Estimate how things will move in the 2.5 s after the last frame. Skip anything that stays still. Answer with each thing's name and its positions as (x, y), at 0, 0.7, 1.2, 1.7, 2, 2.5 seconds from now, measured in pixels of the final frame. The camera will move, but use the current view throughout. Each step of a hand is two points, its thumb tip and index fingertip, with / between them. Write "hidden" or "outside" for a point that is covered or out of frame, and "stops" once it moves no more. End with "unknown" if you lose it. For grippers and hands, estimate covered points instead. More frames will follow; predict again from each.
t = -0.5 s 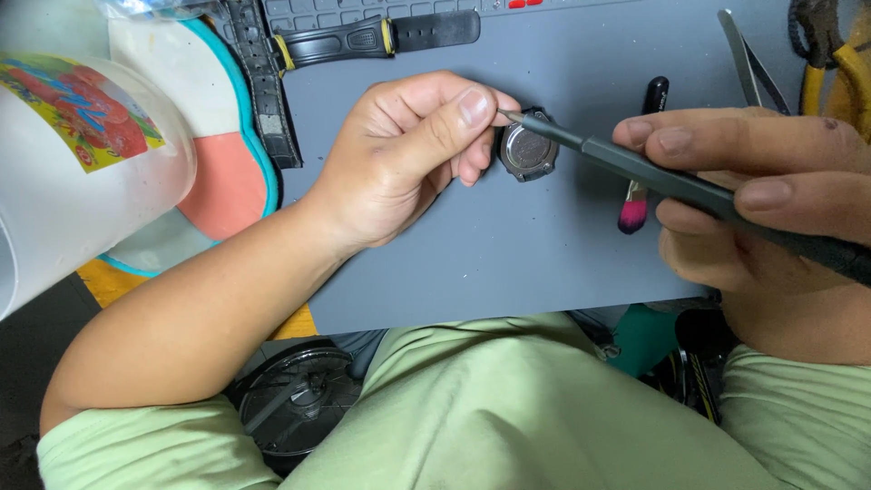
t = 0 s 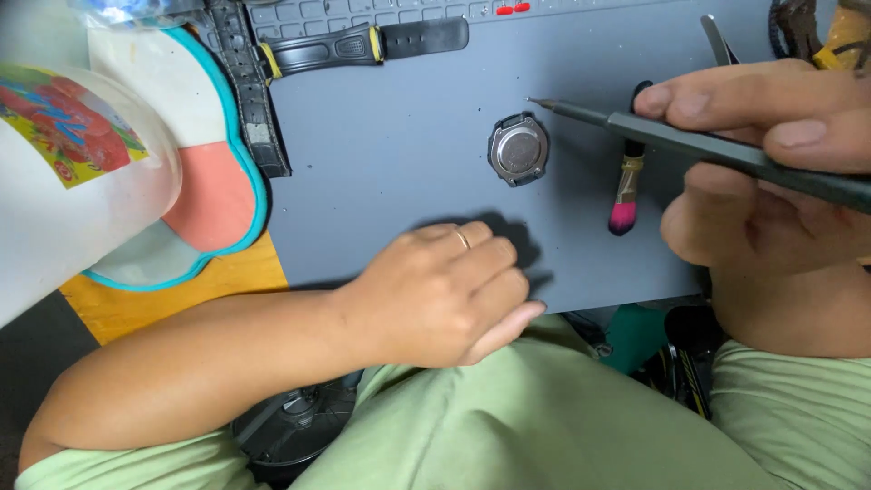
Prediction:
dark grey precision screwdriver: (721, 152) (645, 171) (612, 183) (617, 187) (609, 183) (612, 164)
left hand: (541, 299)/(495, 285) (510, 233)/(548, 196) (519, 236)/(545, 197) (513, 234)/(539, 194) stops
right hand: (697, 170)/(780, 139) (609, 183)/(657, 133) (577, 194)/(605, 148) (584, 198)/(613, 152) (576, 193)/(601, 148) (556, 168)/(564, 134)

